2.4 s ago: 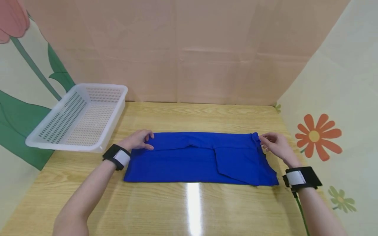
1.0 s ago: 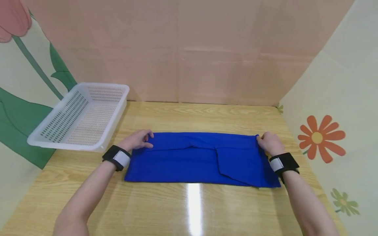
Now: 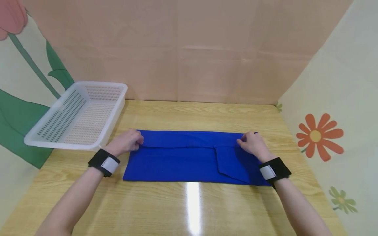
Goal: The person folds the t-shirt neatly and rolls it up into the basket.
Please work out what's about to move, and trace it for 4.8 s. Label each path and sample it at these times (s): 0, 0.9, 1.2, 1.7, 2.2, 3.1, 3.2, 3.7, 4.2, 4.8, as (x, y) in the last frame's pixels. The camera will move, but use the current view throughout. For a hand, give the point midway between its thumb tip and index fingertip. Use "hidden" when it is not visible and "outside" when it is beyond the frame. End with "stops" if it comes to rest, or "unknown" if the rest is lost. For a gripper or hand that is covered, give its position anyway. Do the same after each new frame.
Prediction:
left hand: (149, 146) (181, 155) (181, 155) (183, 156) (185, 159) (188, 165) stops
right hand: (249, 141) (242, 146) (239, 147) (238, 143) (237, 139) (233, 132) (231, 131) (230, 131) (227, 125) (220, 124)

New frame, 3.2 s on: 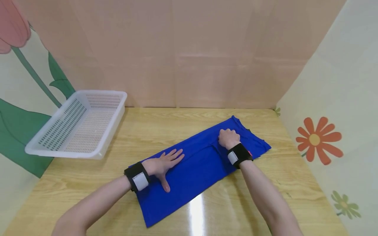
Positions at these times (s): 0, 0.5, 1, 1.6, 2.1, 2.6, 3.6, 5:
right hand: (230, 136) (229, 136) (226, 130) (219, 128) (211, 127) (203, 126) (202, 125) (224, 173)

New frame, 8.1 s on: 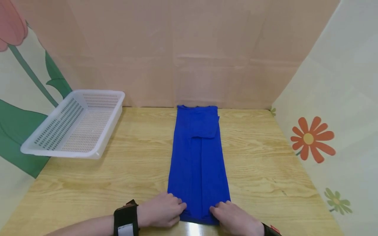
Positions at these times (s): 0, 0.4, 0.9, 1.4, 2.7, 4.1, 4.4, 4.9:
left hand: (189, 214) (190, 210) (190, 211) (193, 211) (197, 209) (197, 207) (195, 203) (197, 203)
right hand: (226, 222) (224, 214) (221, 211) (222, 214) (222, 209) (222, 207) (223, 203) (224, 201)

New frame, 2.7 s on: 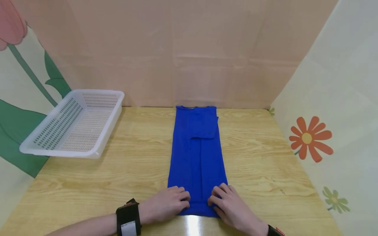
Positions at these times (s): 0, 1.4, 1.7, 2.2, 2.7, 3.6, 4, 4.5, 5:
left hand: (197, 208) (196, 206) (194, 203) (196, 202) (195, 201) (193, 205) (195, 211) (192, 201) (192, 197)
right hand: (222, 208) (221, 206) (222, 202) (224, 200) (219, 210) (220, 202) (220, 202) (218, 199) (219, 202)

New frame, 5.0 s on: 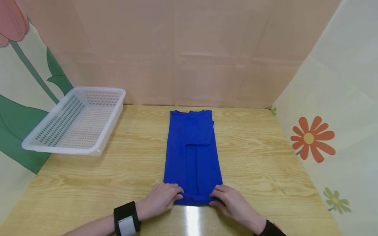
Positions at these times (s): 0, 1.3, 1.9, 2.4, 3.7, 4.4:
left hand: (192, 196) (191, 191) (192, 189) (191, 192) (189, 183) (191, 184)
right hand: (219, 201) (216, 194) (217, 194) (217, 188) (220, 187) (219, 184)

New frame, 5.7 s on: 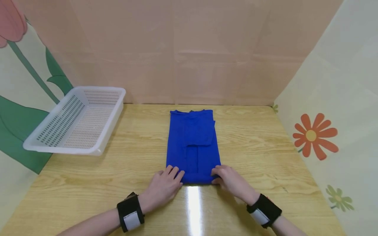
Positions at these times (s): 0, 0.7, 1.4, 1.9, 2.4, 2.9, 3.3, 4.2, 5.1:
blue t-shirt: (193, 148) (193, 147) (193, 145) (193, 145) (193, 144) (193, 143) (193, 141) stops
left hand: (193, 179) (190, 175) (191, 170) (190, 170) (194, 170) (190, 164) (190, 161) (196, 161) (191, 158)
right hand: (222, 180) (221, 175) (222, 175) (221, 171) (224, 169) (221, 164) (217, 166) (218, 160) (218, 156)

